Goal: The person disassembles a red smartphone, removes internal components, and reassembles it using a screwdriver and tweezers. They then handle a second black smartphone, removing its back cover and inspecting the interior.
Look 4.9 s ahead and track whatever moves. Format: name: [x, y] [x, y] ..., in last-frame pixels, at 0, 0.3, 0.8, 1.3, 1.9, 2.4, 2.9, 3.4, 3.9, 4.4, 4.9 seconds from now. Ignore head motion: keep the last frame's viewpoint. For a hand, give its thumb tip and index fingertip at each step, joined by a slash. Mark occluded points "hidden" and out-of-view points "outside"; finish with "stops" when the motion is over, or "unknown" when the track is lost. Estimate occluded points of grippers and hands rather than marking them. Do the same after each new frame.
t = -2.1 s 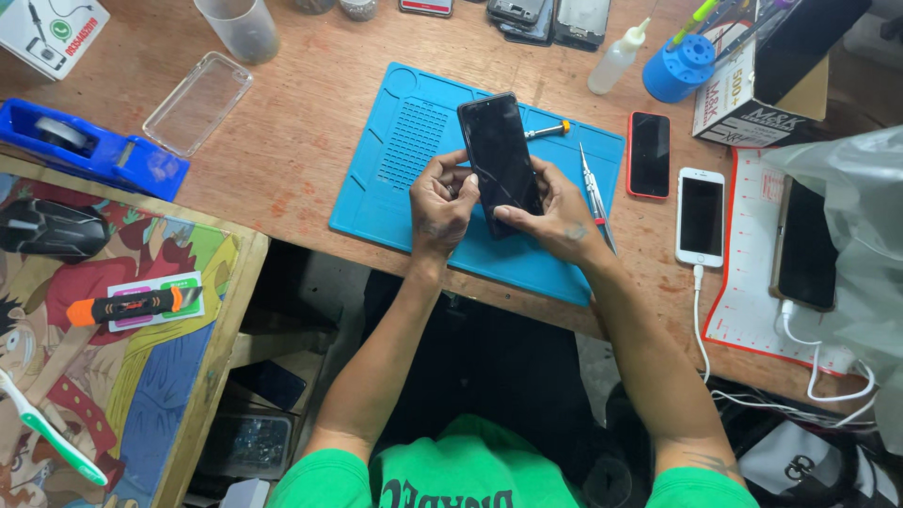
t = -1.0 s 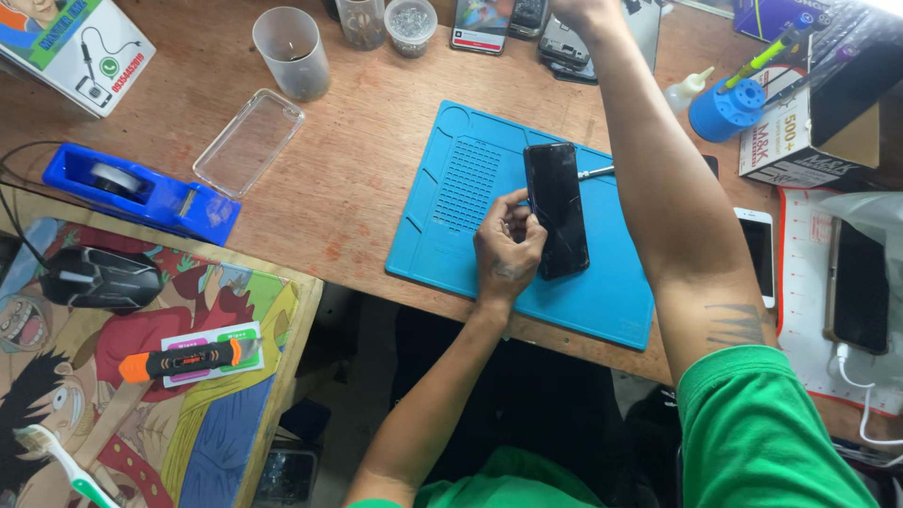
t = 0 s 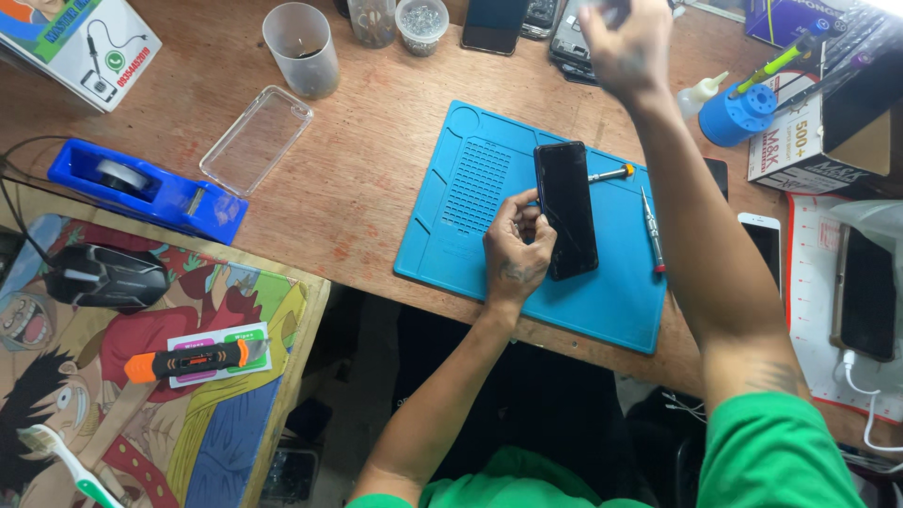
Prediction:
black smartphone with cracked screen: [566, 209] [559, 202] [547, 188] [531, 198] [521, 217] [529, 224] [517, 239] [516, 226] [511, 219] [523, 231] [523, 232]
left hand: [546, 219]/[542, 191] [538, 212]/[535, 186] [525, 204]/[522, 180] [503, 199]/[504, 188] [490, 187]/[488, 152] [470, 209]/[479, 198] [459, 231]/[462, 219] [464, 179]/[468, 161] [536, 229]/[471, 174] [549, 252]/[505, 180] [552, 254]/[511, 184]

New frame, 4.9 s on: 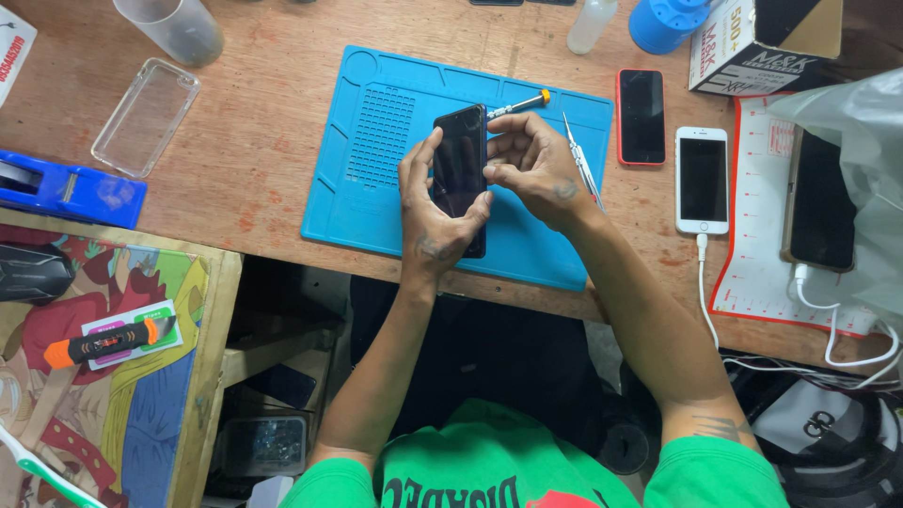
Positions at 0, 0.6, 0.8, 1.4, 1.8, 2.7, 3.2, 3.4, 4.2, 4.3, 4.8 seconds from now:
left hand: [491, 200]/[438, 131] [498, 201]/[437, 129] [494, 204]/[439, 128] [494, 206]/[443, 130] [497, 211]/[449, 130] [485, 182]/[475, 109] [494, 189]/[490, 105] [500, 177]/[490, 108] [500, 169]/[486, 114] [497, 164]/[482, 114] [504, 153]/[482, 110]
right hand: [487, 171]/[490, 129] [494, 170]/[495, 121] [491, 171]/[492, 107] [497, 148]/[495, 113] [506, 132]/[499, 115] [509, 130]/[499, 112] [511, 129]/[501, 110] [512, 128]/[501, 109] [509, 122]/[496, 104] stops

